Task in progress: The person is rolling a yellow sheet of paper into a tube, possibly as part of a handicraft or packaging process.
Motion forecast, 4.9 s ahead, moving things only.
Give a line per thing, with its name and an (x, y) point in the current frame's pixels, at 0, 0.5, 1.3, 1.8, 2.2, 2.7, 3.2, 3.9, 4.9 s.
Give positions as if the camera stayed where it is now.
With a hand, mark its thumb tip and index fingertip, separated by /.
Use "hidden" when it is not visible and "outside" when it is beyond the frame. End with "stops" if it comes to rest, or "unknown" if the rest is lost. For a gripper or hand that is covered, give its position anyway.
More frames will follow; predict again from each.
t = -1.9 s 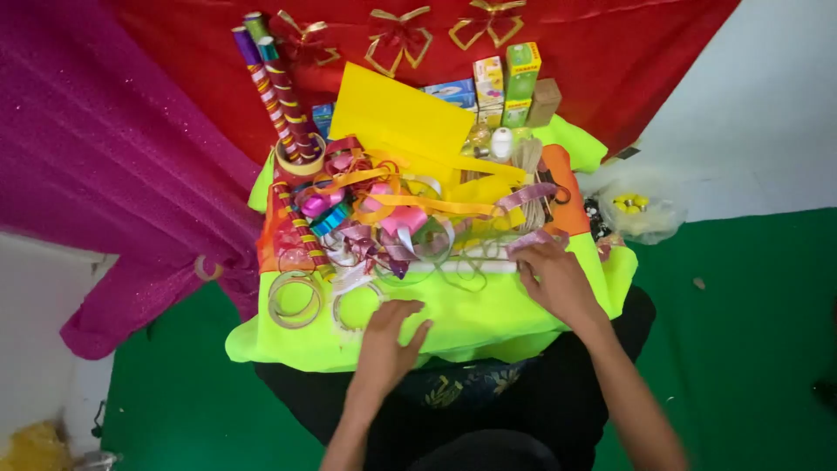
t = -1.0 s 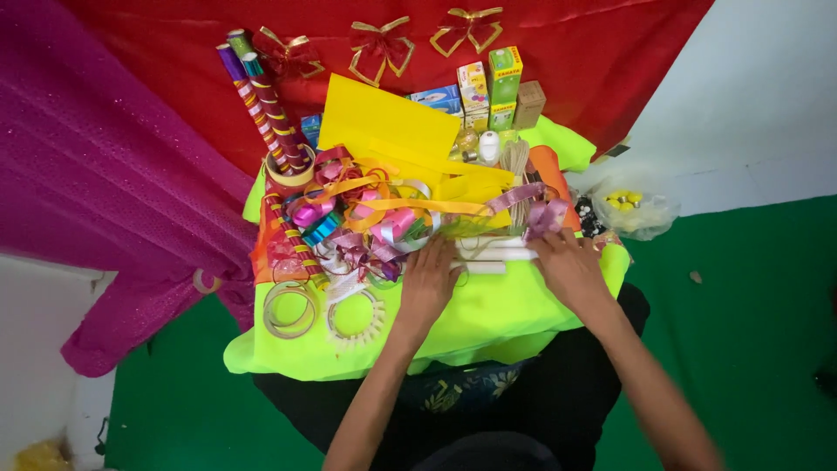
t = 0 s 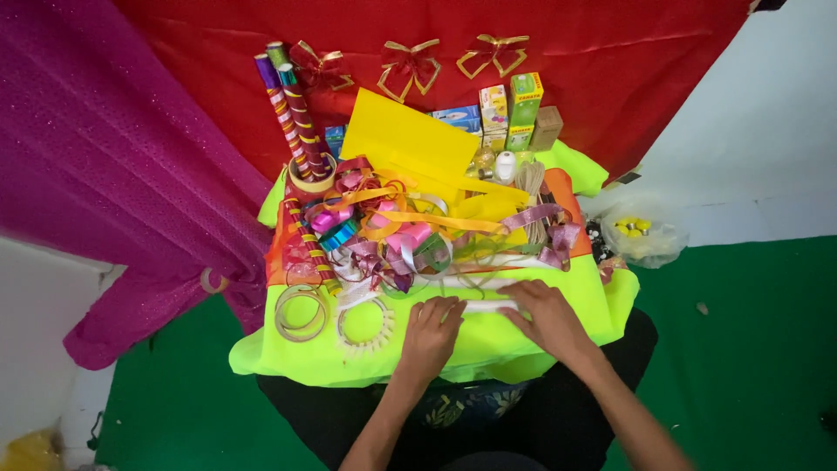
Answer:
small yellow paper sheet: (487, 216) (487, 216) (487, 216) (487, 216) (487, 216) (487, 216) (487, 216) (482, 215) (486, 186)
long yellow paper strip: (473, 186) (473, 186) (459, 190) (464, 182) (456, 180) (438, 183) (433, 180) (452, 178) (452, 178)
right hand: (502, 311)/(494, 294) (501, 218)/(500, 213) (498, 180)/(494, 175) (504, 163)/(488, 148) (504, 172)/(494, 168) (499, 186)/(498, 179) (491, 166)/(481, 162) (514, 213)/(511, 213) (501, 187)/(499, 149)

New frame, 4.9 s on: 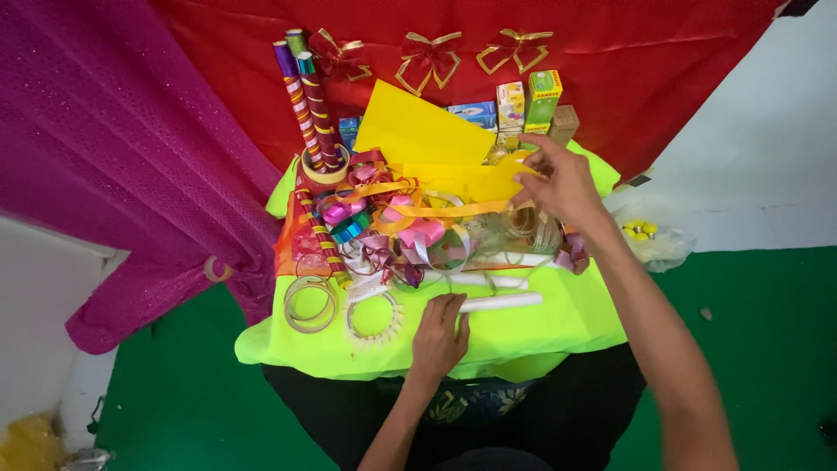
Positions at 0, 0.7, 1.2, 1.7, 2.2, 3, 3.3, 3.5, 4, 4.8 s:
white paper tube: (496, 302) (494, 306) (483, 316) (481, 327) (484, 325) (483, 326) (480, 335) (475, 341) (468, 342) (476, 343)
small yellow paper sheet: (504, 182) (526, 161) (478, 331) (473, 322) (474, 325) (479, 326) (478, 333) (473, 338) (463, 337) (472, 335)
left hand: (462, 315)/(465, 297) (460, 318)/(463, 302) (458, 330)/(445, 282) (461, 326)/(462, 289) (458, 326)/(466, 301) (451, 324)/(457, 308) (460, 333)/(458, 317) (458, 328)/(455, 317) (457, 328)/(444, 327) (465, 334)/(459, 329)
right hand: (518, 183)/(518, 145) (542, 188)/(545, 173) (502, 323)/(497, 310) (492, 339)/(481, 315) (492, 332)/(481, 314) (494, 333)/(484, 320) (489, 339)/(477, 324) (485, 346)/(473, 331) (472, 353)/(465, 336) (468, 347)/(463, 329)

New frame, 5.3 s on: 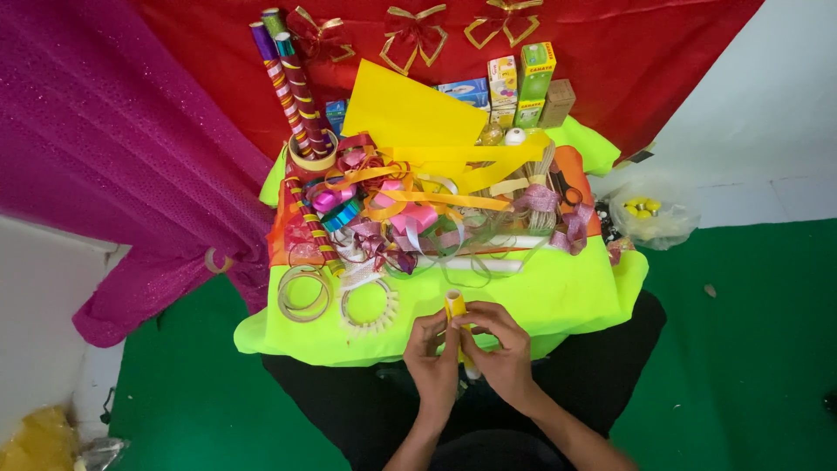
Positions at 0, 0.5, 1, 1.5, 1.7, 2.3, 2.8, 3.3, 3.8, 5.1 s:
white paper tube: (463, 336) (457, 329) (457, 334) (455, 344) (450, 347) (438, 356) (435, 358) (431, 360) (433, 365) (434, 378)
small yellow paper sheet: (459, 326) (458, 313) (462, 323) (465, 335) (459, 337) (449, 348) (453, 351) (455, 356) (462, 357) (469, 359)
left hand: (456, 324)/(453, 313) (451, 326)/(452, 314) (456, 325)/(461, 320) (461, 332)/(469, 329) (463, 335)/(470, 320) (467, 341)/(474, 330) (469, 345)/(476, 338) (473, 357)/(478, 340) (474, 369)/(479, 353) (484, 387)/(483, 361)
right hand: (458, 334)/(453, 320) (455, 336)/(452, 320) (475, 336)/(466, 320) (494, 336)/(477, 329) (492, 338)/(476, 330) (501, 338)/(473, 334) (483, 354)/(477, 338) (485, 359)/(479, 343) (485, 376)/(495, 346) (483, 364)/(477, 351)

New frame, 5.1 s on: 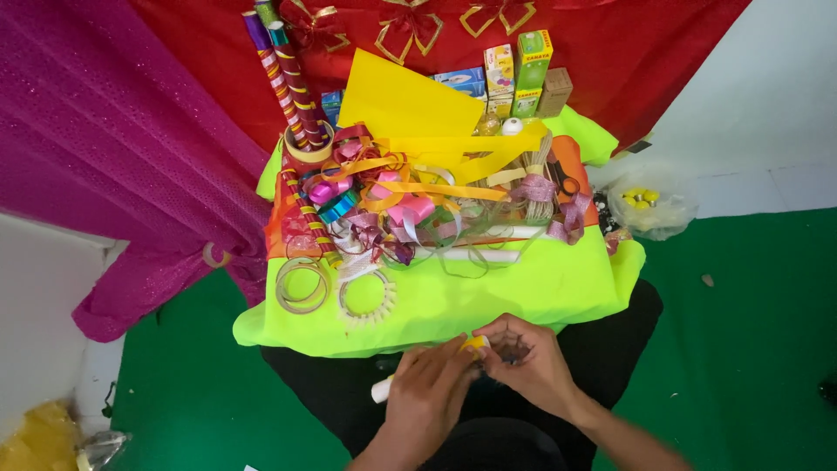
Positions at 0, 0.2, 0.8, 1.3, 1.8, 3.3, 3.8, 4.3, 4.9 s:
white paper tube: (429, 368) (442, 373) (440, 398) (434, 387) (415, 394) stops
small yellow paper sheet: (464, 348) (455, 364) (444, 392) (437, 380) (414, 384) stops
small piece of tape: hidden hidden hidden hidden (394, 285) (385, 290) (426, 337) (419, 362) (417, 366)
left hand: (479, 375)/(478, 350) (452, 348)/(462, 346) (468, 371)/(462, 346) (453, 360)/(440, 338) (420, 360)/(408, 346) (413, 354)/(402, 344) (419, 355)/(401, 343) (423, 365)/(404, 353) (424, 368)/(403, 356)
right hand: (478, 353)/(472, 341) (475, 355)/(473, 347) (470, 367)/(459, 355) (448, 350)/(445, 344) (394, 285)/(394, 284) (382, 282)/(389, 287) (432, 336)/(430, 338) (424, 359)/(425, 359) (419, 366)/(419, 362)

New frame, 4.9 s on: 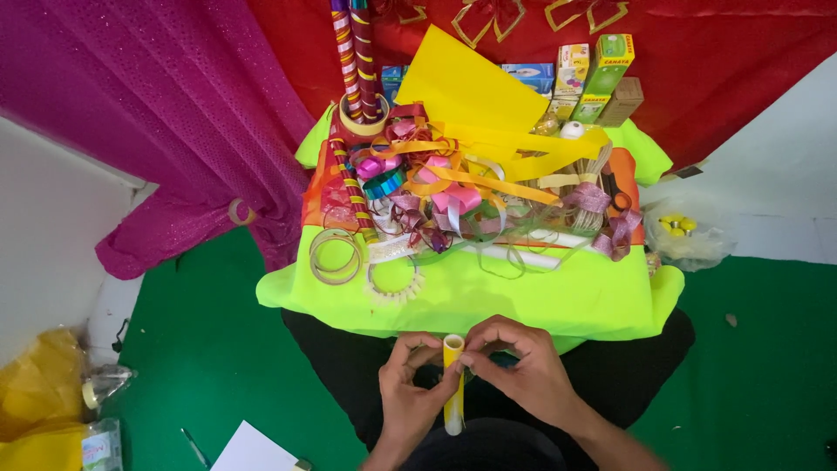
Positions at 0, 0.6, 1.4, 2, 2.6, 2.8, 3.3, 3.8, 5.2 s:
white paper tube: (454, 385) (454, 380) (459, 375) (463, 382) (465, 387) (467, 393) (473, 401) (477, 411) (474, 392)
small yellow paper sheet: (454, 375) (455, 370) (458, 371) (462, 378) (466, 384) (468, 390) (473, 396) (477, 404) (473, 382)
left hand: (463, 361)/(442, 345) (460, 366)/(442, 337) (463, 376)/(446, 342) (466, 383)/(450, 350) (468, 388)/(454, 353) (467, 391)/(455, 361) (471, 387)/(462, 362) (479, 382)/(470, 343) (482, 359)/(467, 328)
right hand: (462, 359)/(461, 355) (462, 358)/(468, 356) (465, 371)/(467, 363) (477, 380)/(472, 371) (474, 378)/(474, 366) (472, 378)/(463, 355) (475, 373)/(470, 359) (501, 366)/(476, 356) (495, 362)/(486, 330)

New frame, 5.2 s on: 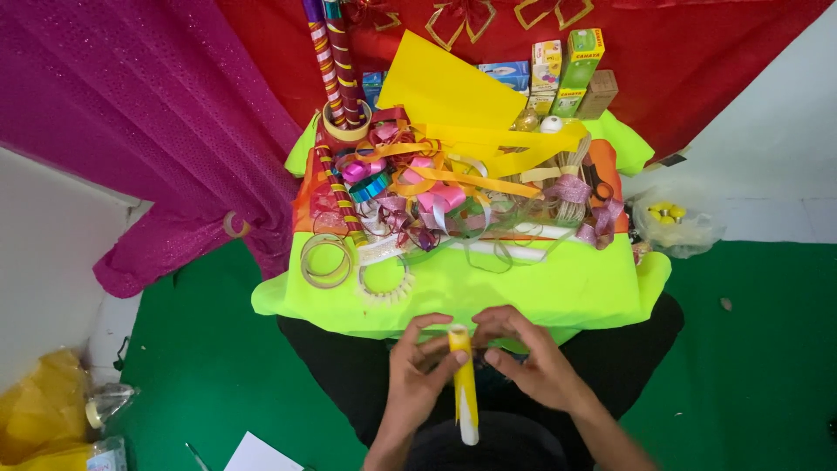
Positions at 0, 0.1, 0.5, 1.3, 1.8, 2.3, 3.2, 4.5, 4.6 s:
white paper tube: (464, 385) (456, 369) (446, 342) (444, 322) (427, 310) (420, 320) (428, 322) stops
small yellow paper sheet: (463, 375) (453, 360) (443, 335) (438, 312) (417, 299) (411, 308) (418, 310) stops
curved yellow paper offcut: (524, 160) (524, 160) (524, 160) (524, 160) (524, 160) (524, 160) (506, 155) (506, 159) (493, 166)
orange ribbon: (472, 181) (472, 181) (472, 181) (472, 181) (472, 181) (448, 159) (476, 162) (470, 179) (470, 179)
left hand: (471, 352)/(455, 323) (452, 338)/(435, 311) (436, 313)/(416, 295) (443, 314)/(447, 296) (422, 299)/(423, 283) (416, 307)/(419, 293) (423, 310)/(426, 295) stops
right hand: (482, 354)/(473, 324) (484, 371)/(471, 342) (462, 395)/(463, 374) (465, 372)/(463, 355) (482, 292)/(472, 288) (456, 163)/(453, 155) (489, 140)/(508, 141) (514, 153)/(503, 135) (509, 167)/(501, 159)

